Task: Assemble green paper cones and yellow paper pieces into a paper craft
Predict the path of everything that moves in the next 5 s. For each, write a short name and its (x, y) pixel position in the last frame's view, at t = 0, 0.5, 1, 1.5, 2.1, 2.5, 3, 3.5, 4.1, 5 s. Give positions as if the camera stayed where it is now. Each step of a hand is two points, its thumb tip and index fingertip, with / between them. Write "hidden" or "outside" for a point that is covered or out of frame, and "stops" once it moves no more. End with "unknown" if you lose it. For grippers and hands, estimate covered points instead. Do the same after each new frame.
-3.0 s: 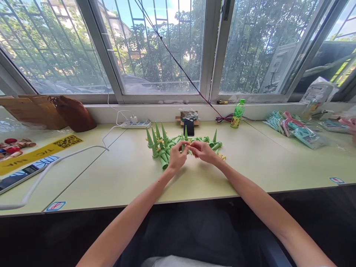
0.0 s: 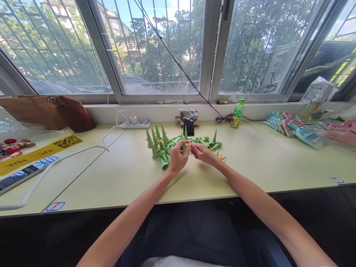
left hand: (189, 146)/(190, 144) (189, 146)/(190, 146) (189, 145)/(189, 145) (190, 147)/(190, 146) (190, 145)/(189, 145) (190, 146)/(190, 145) (190, 146)/(192, 145) (190, 146)/(192, 139) (195, 152)/(195, 145) (193, 149)/(187, 154)

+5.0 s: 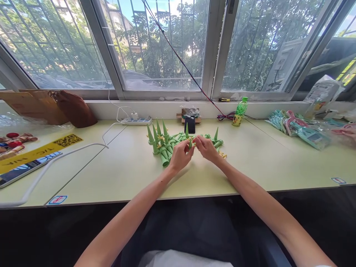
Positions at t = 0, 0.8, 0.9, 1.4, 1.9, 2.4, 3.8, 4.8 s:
green paper cone with yellow pieces: (190, 144) (158, 144) (156, 146) (156, 148) hidden hidden (156, 151) (156, 151)
left hand: (194, 147)/(188, 152) (165, 138)/(163, 146) (161, 141)/(159, 150) (160, 145)/(156, 151) (160, 142)/(157, 144) (172, 150)/(171, 151) (197, 149)/(198, 150) (196, 148)/(198, 149)
right hand: (196, 138)/(195, 145) (196, 138)/(195, 148) (195, 139)/(195, 149) (196, 139)/(196, 149) (194, 141)/(197, 149) (193, 148)/(189, 145) (196, 151)/(193, 153) (195, 149)/(193, 150)

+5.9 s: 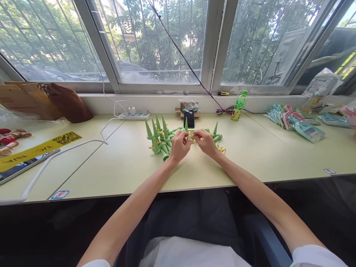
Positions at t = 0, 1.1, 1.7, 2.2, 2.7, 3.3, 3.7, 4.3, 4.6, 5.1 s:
right hand: (193, 136)/(191, 136) (193, 134)/(193, 136) (193, 134)/(194, 137) (194, 133)/(193, 137) (197, 138)/(195, 138) (196, 142)/(193, 140) (197, 142)/(193, 139) (194, 144)/(188, 142) (193, 144)/(189, 144) (194, 144)/(192, 145)

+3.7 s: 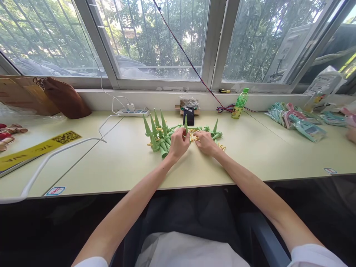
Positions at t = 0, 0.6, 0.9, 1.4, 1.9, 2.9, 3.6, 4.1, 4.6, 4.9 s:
right hand: (197, 140)/(192, 137) (193, 142)/(188, 139) (193, 142)/(189, 142) (193, 142)/(191, 142) (194, 140)/(192, 142) (192, 134)/(192, 138) stops

